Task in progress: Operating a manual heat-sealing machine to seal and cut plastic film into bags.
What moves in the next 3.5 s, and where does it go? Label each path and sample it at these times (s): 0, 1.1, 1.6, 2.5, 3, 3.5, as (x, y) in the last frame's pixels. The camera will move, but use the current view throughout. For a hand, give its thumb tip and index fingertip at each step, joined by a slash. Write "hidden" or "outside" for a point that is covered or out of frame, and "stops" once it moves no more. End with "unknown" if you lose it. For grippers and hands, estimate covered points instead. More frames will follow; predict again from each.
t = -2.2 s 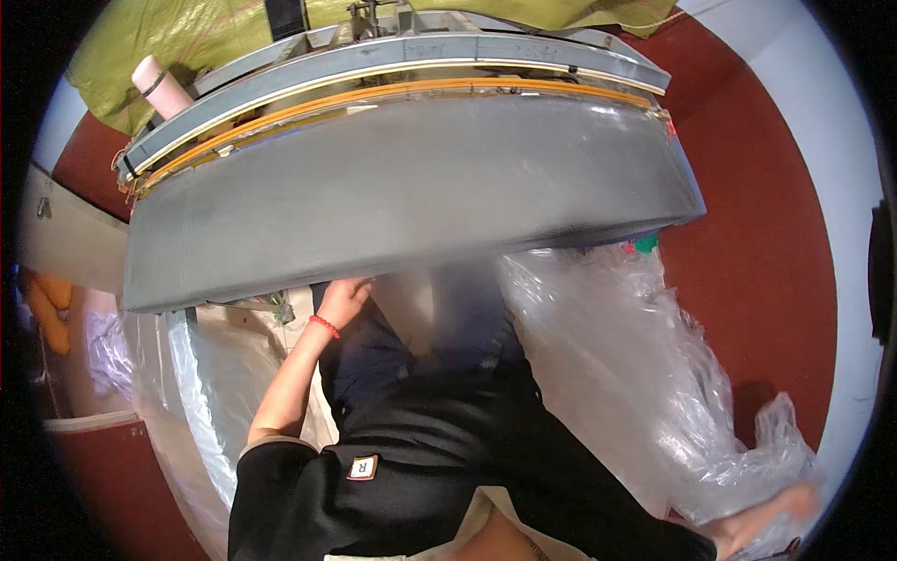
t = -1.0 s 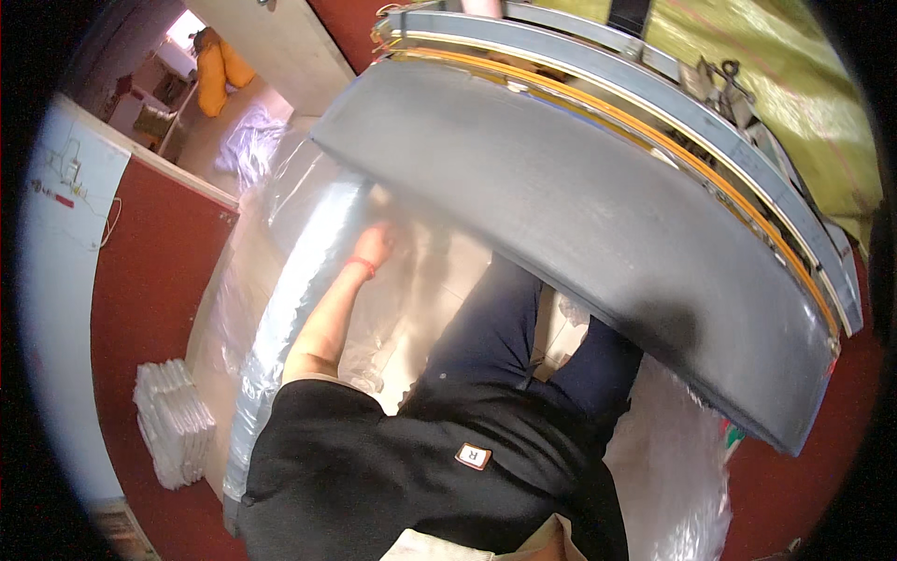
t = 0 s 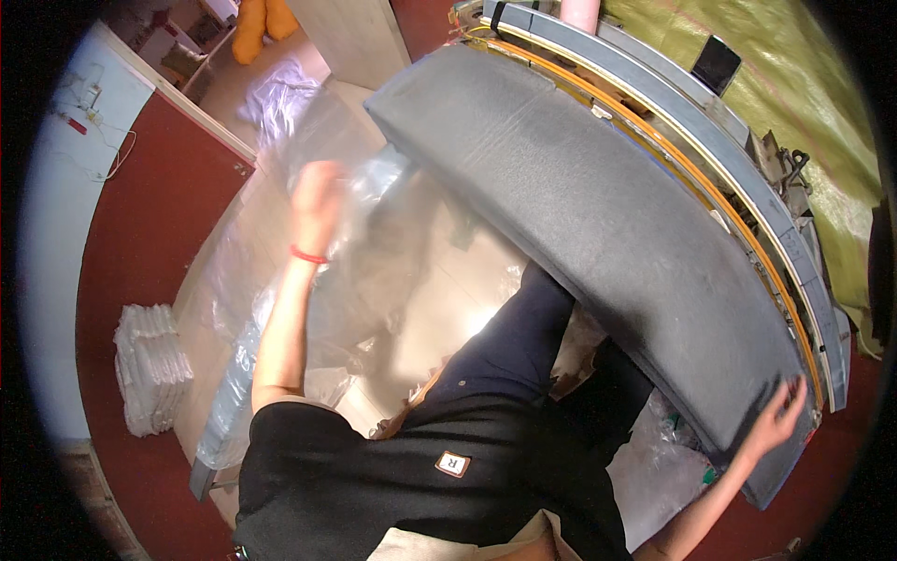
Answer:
clear plastic film: (301, 245) (514, 334) (576, 371) (585, 279) (684, 349) (654, 320)
left hand: (332, 191)/(334, 185) (767, 342)/(776, 318) (488, 293)/(487, 284) (462, 85)/(456, 65) (515, 113)/(509, 86) (422, 87)/(416, 65)
right hand: (787, 387)/(801, 376) (667, 423)/(670, 416) (771, 537)/(777, 530) (772, 440)/(766, 449) (807, 476)/(806, 475) (782, 434)/(794, 437)

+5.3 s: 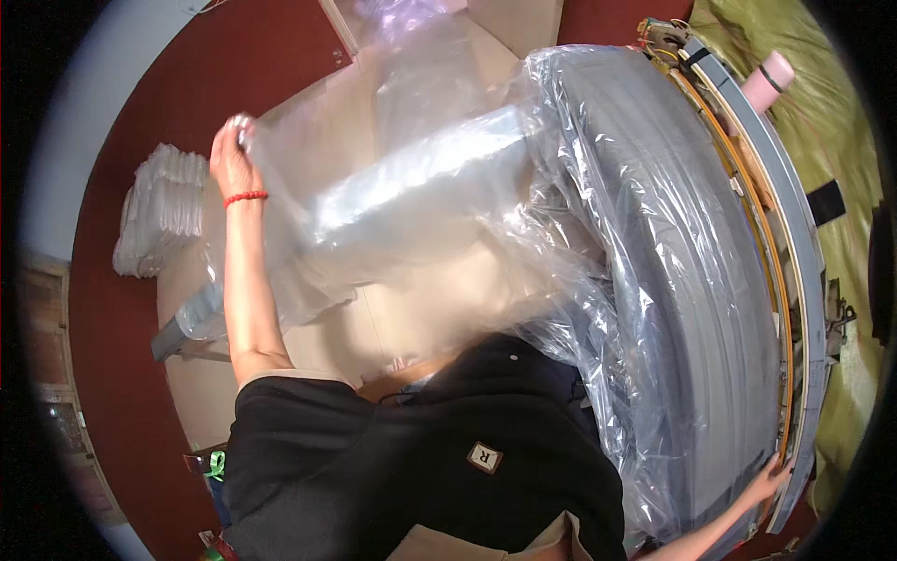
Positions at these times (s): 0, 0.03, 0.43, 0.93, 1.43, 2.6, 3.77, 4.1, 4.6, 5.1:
clear plastic film: (519, 217) (520, 217) (604, 248) (653, 283) (735, 328) (680, 437) (702, 447) (706, 451) (713, 431) (668, 316)
left hand: (239, 130)/(244, 128) (250, 116)/(255, 113) (542, 82)/(533, 88) (690, 108)/(685, 113) (859, 174)/(860, 166) (654, 127)/(640, 124) (690, 181)/(680, 177) (690, 180)/(680, 177) (695, 184)/(687, 181) (616, 71)/(613, 66)
right hand: (779, 460)/(793, 461) (781, 452)/(795, 452) (748, 343)/(755, 327) (702, 280)/(694, 282) (626, 345)/(637, 322) outside (708, 546)/(697, 553) (714, 545)/(706, 555) (734, 522)/(730, 530) (734, 529)/(731, 534)

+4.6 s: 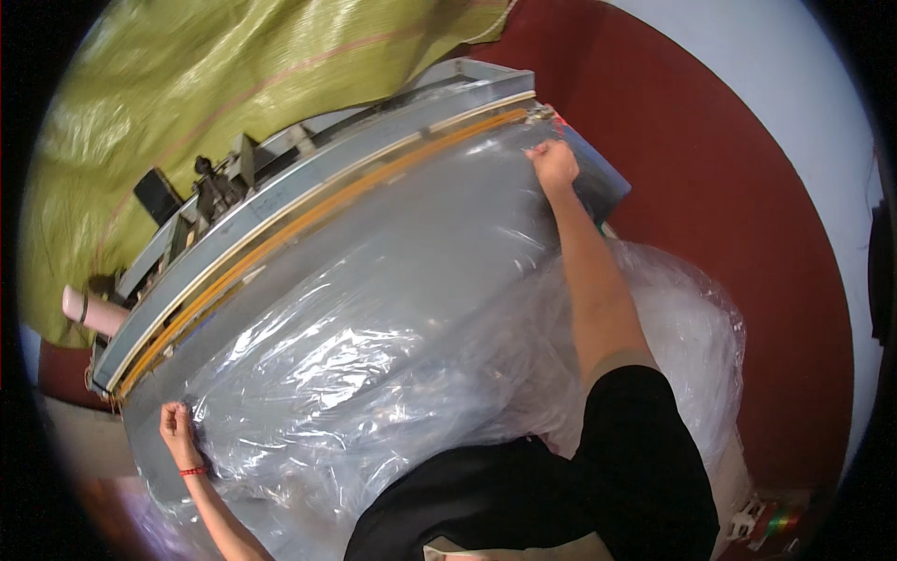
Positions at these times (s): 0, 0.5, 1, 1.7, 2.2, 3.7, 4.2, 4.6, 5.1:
clear plastic film: (385, 316) (279, 439) (294, 439) (288, 418) (310, 406) (322, 341) (279, 405) (251, 460) (347, 434)
left hand: (182, 408)/(183, 416) (144, 481)/(142, 478) (181, 482)/(181, 480) (159, 416)/(155, 422) (171, 401)/(166, 402) (128, 389)/(129, 387) (140, 428)/(140, 425) (162, 482)/(156, 473) (250, 519)/(247, 512)
right hand: (531, 154)/(543, 151) (543, 140)/(552, 139) (547, 140)/(552, 137) (586, 138)/(587, 136) (633, 157)/(632, 156) (530, 104)/(526, 114) (529, 107)/(541, 91) (177, 395)/(164, 382) (562, 152)/(564, 151)

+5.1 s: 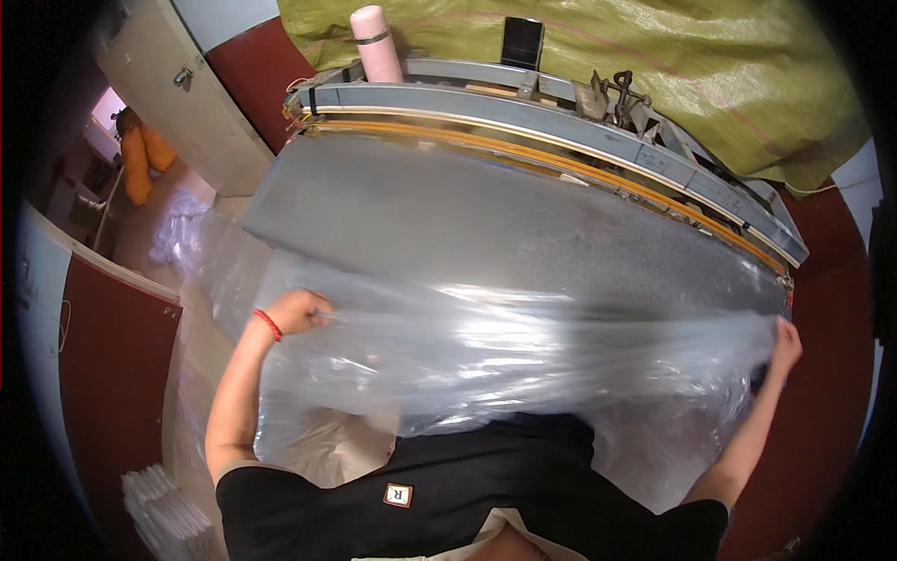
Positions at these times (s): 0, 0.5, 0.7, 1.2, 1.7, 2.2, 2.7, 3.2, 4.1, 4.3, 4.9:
clear plastic film: (512, 351) (529, 309) (545, 323) (571, 328) (638, 352) (589, 336) (511, 320) (521, 313) (569, 300) (574, 281) (574, 279)
left hand: (322, 321)/(325, 313) (270, 148)/(255, 137) (291, 172)/(282, 161) (473, 157)/(471, 156) (752, 368)/(752, 355) (344, 316)/(347, 303) (373, 243)/(380, 214) (399, 199)/(394, 174) (347, 135)/(352, 145) (339, 125)/(340, 137) (328, 130)/(332, 133)
right hand: (779, 320)/(779, 321) (796, 354)/(794, 360) (786, 346)/(786, 352) (788, 337)/(787, 343) (789, 335)/(787, 338) (786, 335)/(787, 334) (788, 336)/(788, 339) (794, 343)/(793, 344) (788, 306)/(785, 311) (775, 270)/(774, 274) (780, 272)/(780, 273)

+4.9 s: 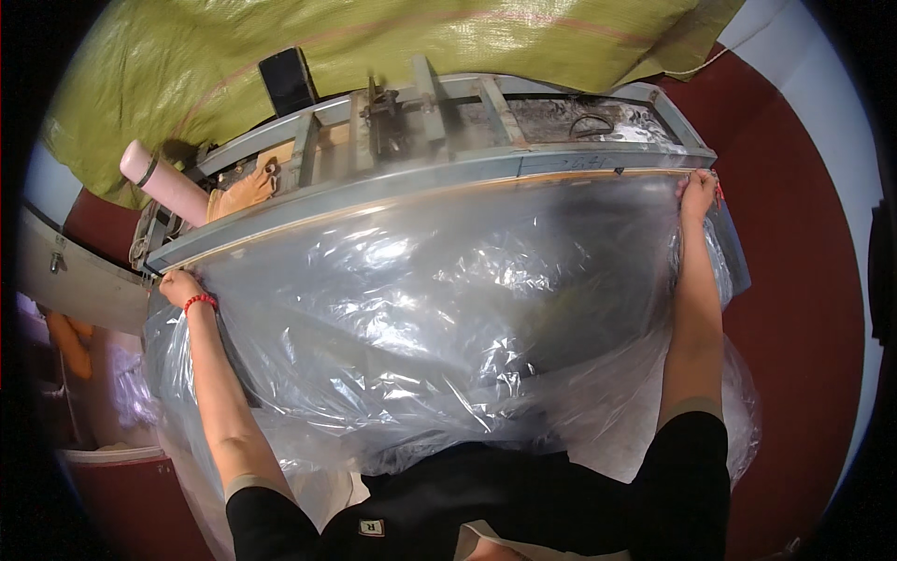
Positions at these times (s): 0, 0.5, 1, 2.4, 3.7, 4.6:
clear plastic film: (442, 316) (433, 351) (342, 429) (466, 367) (529, 360) (438, 361)
left hand: (172, 268)/(178, 268) (182, 303)/(186, 313) (193, 404)/(191, 401) (155, 331)/(147, 332) (362, 423)/(369, 346) (289, 421)/(285, 414)
right hand: (694, 172)/(694, 172) (741, 213)/(742, 211) (285, 322)/(268, 288) (732, 246)/(738, 247) (729, 241)/(733, 245) (731, 237)/(735, 239)

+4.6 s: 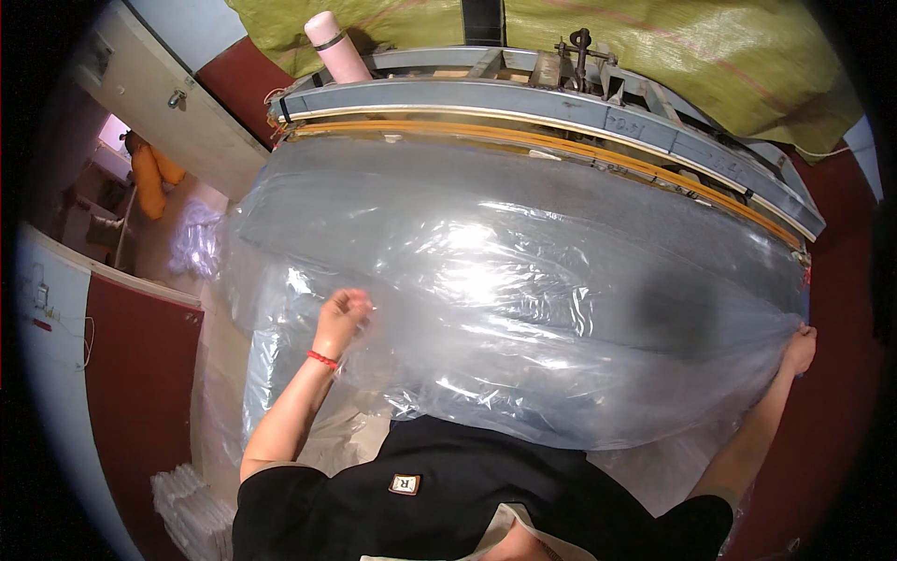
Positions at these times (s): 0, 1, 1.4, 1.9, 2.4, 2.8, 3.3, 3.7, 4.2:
clear plastic film: (512, 323) (518, 320) (556, 289) (560, 263) (550, 272) (518, 297) (453, 306) (432, 303) (474, 320)
left hand: (367, 296)/(366, 289) (421, 191)/(415, 184) (351, 144)/(354, 147) (343, 124)/(343, 131) (331, 133)/(334, 152) (439, 168)/(436, 177) (448, 216)/(432, 199) (467, 202)/(443, 208) (316, 320)/(317, 314)
right hand: (805, 324)/(807, 330) (833, 362)/(831, 359) (813, 280)/(812, 280) (782, 232)/(784, 240) (786, 235)/(790, 237) (836, 339)/(842, 347) (490, 211)/(485, 192) (488, 209)/(481, 208) (736, 219)/(734, 213)

